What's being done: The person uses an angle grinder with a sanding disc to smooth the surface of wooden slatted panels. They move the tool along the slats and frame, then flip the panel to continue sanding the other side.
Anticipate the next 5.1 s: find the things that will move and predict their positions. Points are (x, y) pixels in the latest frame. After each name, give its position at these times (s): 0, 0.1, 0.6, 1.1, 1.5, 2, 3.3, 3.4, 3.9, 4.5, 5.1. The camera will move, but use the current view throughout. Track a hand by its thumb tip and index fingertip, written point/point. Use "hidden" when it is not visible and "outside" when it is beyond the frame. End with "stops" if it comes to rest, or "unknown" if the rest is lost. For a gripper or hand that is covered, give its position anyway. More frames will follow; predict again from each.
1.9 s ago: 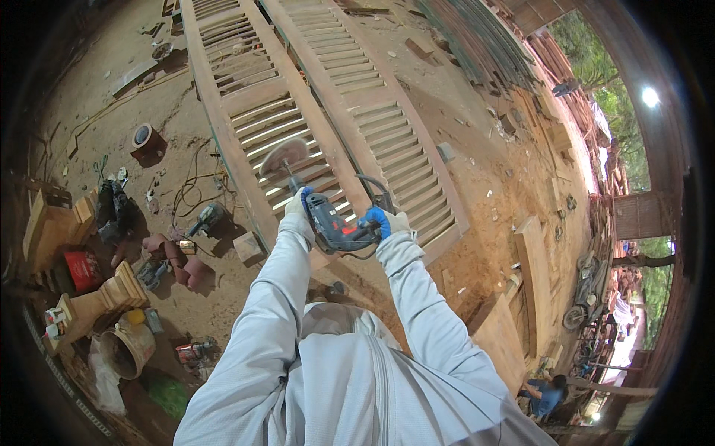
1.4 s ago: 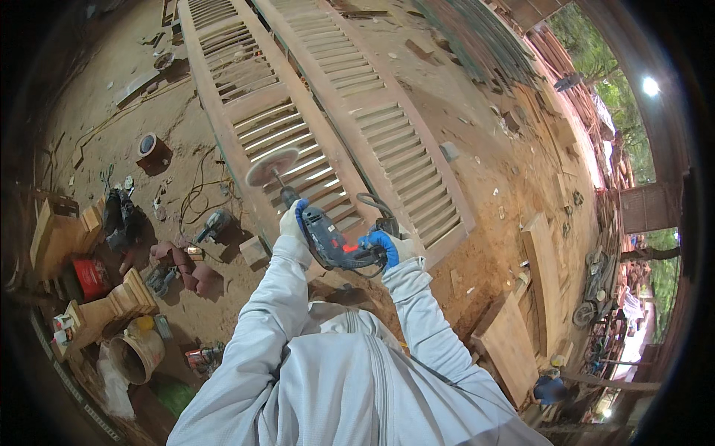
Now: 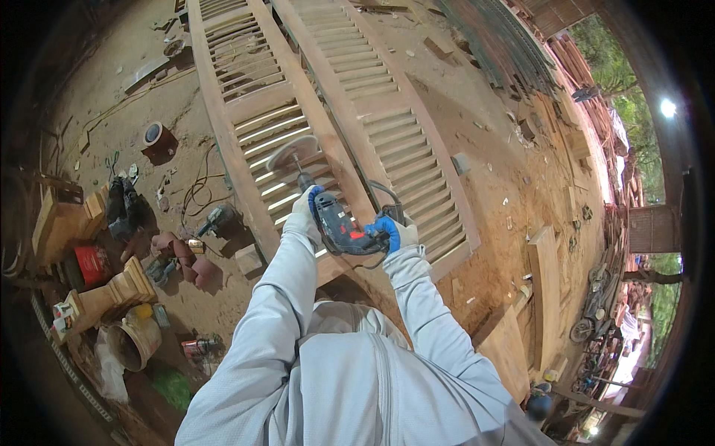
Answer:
dark blue power drill with sanding disc: (331, 213) (325, 212) (316, 222) (327, 197) (323, 195) (305, 201) (311, 183) (309, 183) (296, 186) (325, 175) (302, 167)
left hand: (318, 186)/(323, 191) (313, 187)/(317, 191) (299, 193)/(305, 200) (313, 171)/(319, 177) (309, 169)/(315, 176) (293, 174)/(297, 181) (298, 157)/(305, 166) (298, 158)/(304, 166) (284, 162)/(289, 169) (314, 147)/(320, 156) (291, 143)/(296, 150)
right hand: (377, 220)/(379, 217) (372, 217)/(374, 215) (366, 225)/(367, 223) (371, 204)/(373, 201) (370, 194)/(370, 192) (353, 201)/(352, 201) (356, 183)/(357, 181) (354, 179)/(353, 181) (342, 182)/(341, 181) (374, 180)/(374, 180) (345, 161)/(345, 160)

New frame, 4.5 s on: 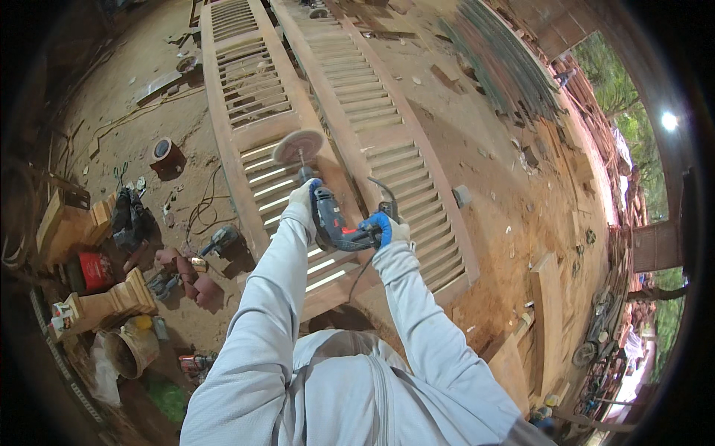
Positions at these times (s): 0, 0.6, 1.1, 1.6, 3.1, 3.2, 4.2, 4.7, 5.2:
dark blue power drill with sanding disc: (326, 207) (304, 199) (293, 201) (305, 204) (299, 190) (305, 187) (315, 290) (410, 339) (464, 324)
left hand: (317, 179)/(322, 188) (294, 174)/(299, 181) (284, 177)/(290, 184) (294, 175)/(299, 185) (293, 163)/(298, 171) (298, 163)/(303, 171) (305, 258)/(310, 262) (397, 315)/(402, 310) (450, 300)/(452, 302)
right hand: (373, 215)/(374, 214) (346, 194)/(346, 194) (336, 197)/(336, 195) (351, 204)/(351, 204) (338, 192)/(342, 187) (341, 193)/(346, 188) (366, 326)/(363, 320) (451, 380)/(449, 376) (496, 348)/(496, 343)

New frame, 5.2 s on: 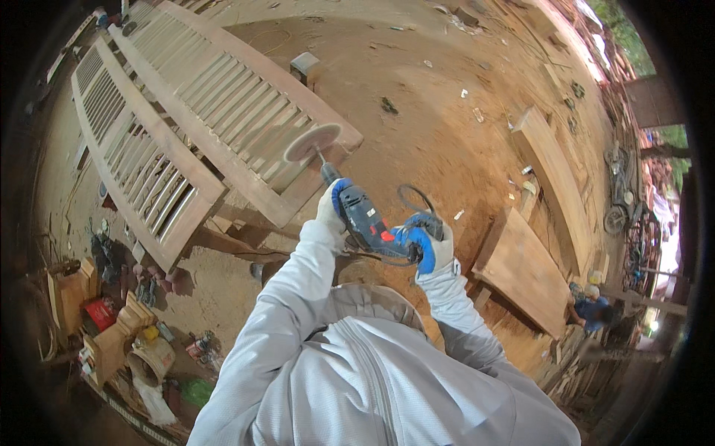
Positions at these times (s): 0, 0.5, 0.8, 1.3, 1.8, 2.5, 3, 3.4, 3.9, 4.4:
dark blue power drill with sanding disc: (356, 209) (347, 220) (346, 216) (363, 192) (369, 200) (346, 199) (335, 210) (348, 197) (363, 182) (359, 168)
left hand: (343, 185)/(344, 186) (326, 198)/(330, 200) (321, 194)/(327, 198) (339, 168)/(344, 171) (346, 176)/(352, 181) (323, 175)/(330, 180) (317, 187)/(323, 191) (334, 174)/(340, 179) (342, 164)/(348, 168) (331, 152)/(338, 156)
right hand: (413, 231)/(411, 224) (402, 228)/(400, 222) (406, 220)/(404, 212) (418, 200)/(416, 192) (419, 205)/(417, 198) (402, 201)/(401, 195) (387, 214)/(385, 207) (402, 200)/(400, 193) (415, 180)/(413, 172) (413, 167)/(409, 161)

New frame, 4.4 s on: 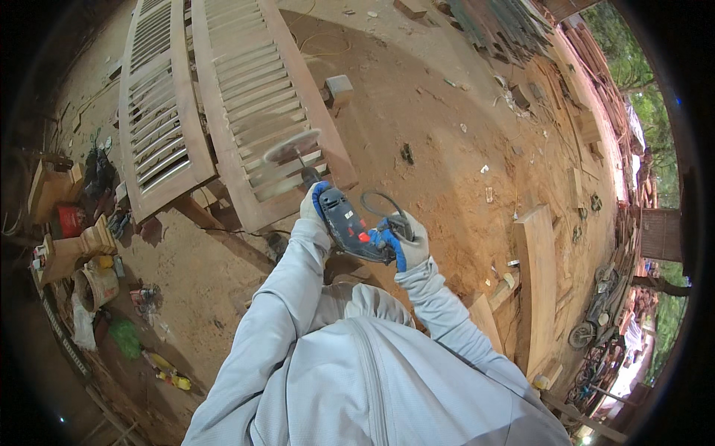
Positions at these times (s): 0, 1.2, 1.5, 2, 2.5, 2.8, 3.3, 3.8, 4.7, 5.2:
dark blue power drill with sanding disc: (337, 210) (294, 222) (297, 216) (333, 206) (322, 192) (306, 202) (289, 209) (314, 198) (331, 178) (318, 194)
left hand: (322, 183)/(326, 189) (288, 194)/(291, 201) (287, 188)/(291, 195) (323, 182)/(332, 190) (315, 165)/(320, 171) (301, 175)/(304, 182) (287, 184)/(292, 190) (305, 175)/(315, 184) (315, 154)/(319, 158) (309, 172)/(314, 177)
right hand: (385, 232)/(384, 225) (335, 247)/(336, 239) (345, 243)/(346, 235) (383, 212)/(383, 204) (368, 209)/(369, 203) (351, 217)/(352, 209) (327, 225)/(329, 216) (362, 205)/(362, 195) (384, 185)/(383, 177) (367, 210)/(368, 204)

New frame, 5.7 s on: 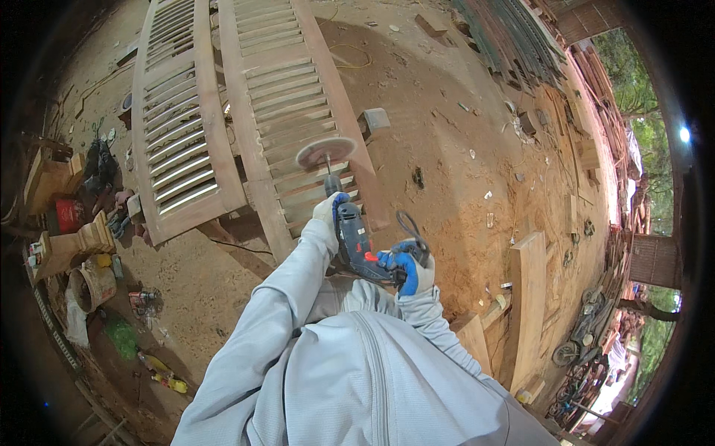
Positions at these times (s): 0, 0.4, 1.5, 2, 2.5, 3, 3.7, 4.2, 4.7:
dark blue power drill with sanding disc: (350, 224) (334, 226) (367, 204) (344, 209) (351, 190) (324, 215) (317, 213) (354, 191) (334, 193)
left hand: (343, 196)/(343, 203) (327, 198)/(331, 205) (355, 175)/(360, 185) (334, 182)/(339, 190) (344, 163)/(347, 171) (317, 189)/(322, 196) (315, 186)/(317, 192) (343, 159)/(345, 166) (328, 168)/(333, 176)
right hand: (396, 260)/(396, 251) (379, 245)/(378, 239) (413, 230)/(414, 222) (390, 225)/(391, 218) (396, 213)/(397, 210) (366, 235)/(366, 226) (357, 241)/(358, 235) (395, 226)/(395, 219) (382, 210)/(381, 202)

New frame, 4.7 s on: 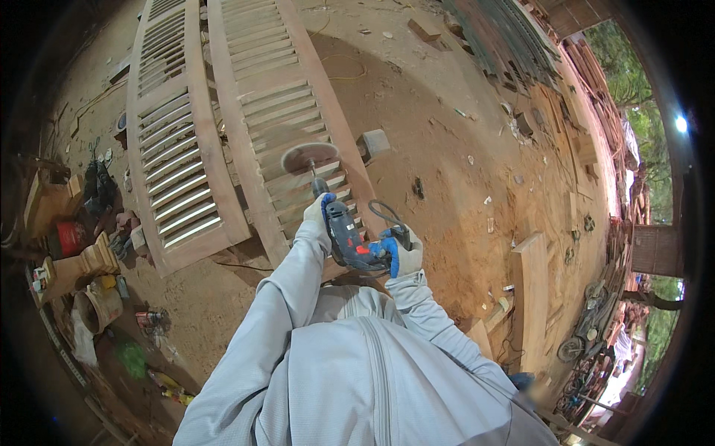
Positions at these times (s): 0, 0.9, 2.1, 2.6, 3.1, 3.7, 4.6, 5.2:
dark blue power drill with sanding disc: (338, 222) (315, 231) (348, 204) (315, 212) (348, 188) (318, 204) (354, 204) (340, 220)
left hand: (330, 195)/(336, 203) (307, 204)/(314, 212) (332, 177)/(335, 186) (302, 184)/(308, 191) (334, 163)/(340, 170) (311, 175)/(316, 184) (341, 177)/(346, 183) (327, 190)/(333, 199)
right hand: (386, 239)/(385, 231) (361, 246)/(361, 239) (392, 212)/(393, 207) (360, 221)/(358, 214) (399, 201)/(399, 196) (372, 220)/(371, 217) (403, 211)/(403, 211) (382, 248)/(383, 236)

